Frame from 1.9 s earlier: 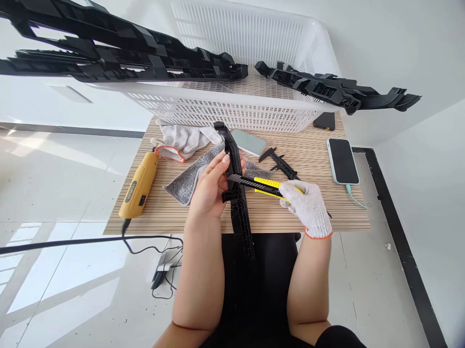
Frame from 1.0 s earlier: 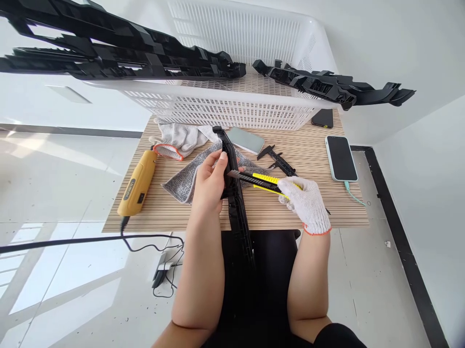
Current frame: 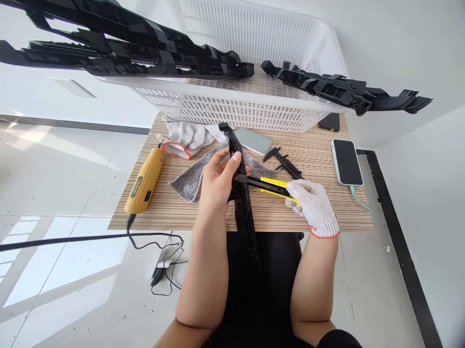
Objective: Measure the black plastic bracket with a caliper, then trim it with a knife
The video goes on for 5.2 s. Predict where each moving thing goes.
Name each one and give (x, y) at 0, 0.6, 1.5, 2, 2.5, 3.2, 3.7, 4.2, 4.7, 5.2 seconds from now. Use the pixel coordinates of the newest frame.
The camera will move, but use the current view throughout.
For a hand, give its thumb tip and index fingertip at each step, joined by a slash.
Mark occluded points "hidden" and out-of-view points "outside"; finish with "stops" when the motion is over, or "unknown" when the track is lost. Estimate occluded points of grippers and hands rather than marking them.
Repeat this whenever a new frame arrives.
yellow and black utility knife: (272, 187) (271, 185) (271, 182) (272, 183) (275, 175) (275, 181) (272, 185) (273, 184) (276, 183) (277, 181)
left hand: (242, 152)/(236, 150) (247, 155)/(237, 152) (237, 150)/(235, 152) (233, 150)/(234, 151) (262, 176)/(253, 153) (237, 152)/(237, 149) (238, 151)/(242, 148) (251, 154)/(247, 148) (254, 156)/(246, 149) (255, 158)/(246, 149)
right hand: (285, 184)/(286, 193) (279, 192)/(279, 187) (279, 190)/(279, 187) (280, 190)/(281, 188) (285, 180)/(285, 183) (283, 187)/(283, 188) (279, 192)/(280, 191) (279, 191)/(281, 188) (282, 190)/(282, 187) (284, 188)/(284, 186)

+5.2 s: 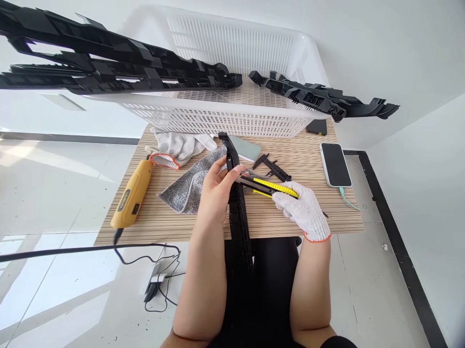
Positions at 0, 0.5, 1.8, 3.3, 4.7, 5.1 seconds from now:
long black plastic bracket: (238, 206) (240, 206) (239, 204) (239, 202) (227, 207) (220, 208)
yellow and black utility knife: (267, 187) (273, 181) (269, 183) (269, 186) (258, 187) (253, 187)
left hand: (242, 166)/(234, 157) (237, 163)/(232, 156) (236, 162)/(232, 156) (240, 163)/(232, 155) (221, 165)/(216, 159) (210, 167)/(206, 162)
right hand: (273, 194)/(274, 192) (278, 187)/(280, 187) (278, 190)/(279, 190) (277, 191)/(278, 191) (268, 193)/(269, 195) (262, 193)/(263, 194)

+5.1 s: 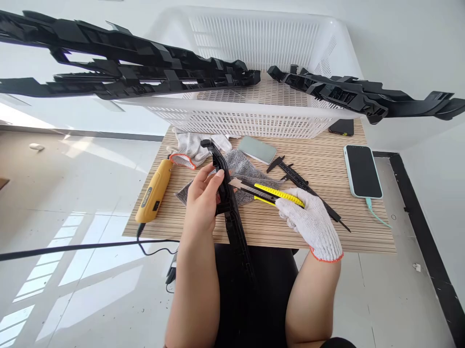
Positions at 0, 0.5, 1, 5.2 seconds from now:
long black plastic bracket: (231, 213) (234, 212) (242, 212) hidden
yellow and black utility knife: (267, 192) (271, 194) (266, 202) (272, 196)
left hand: (224, 170)/(220, 164) (231, 169)/(224, 164) (225, 166)/(231, 162) unknown

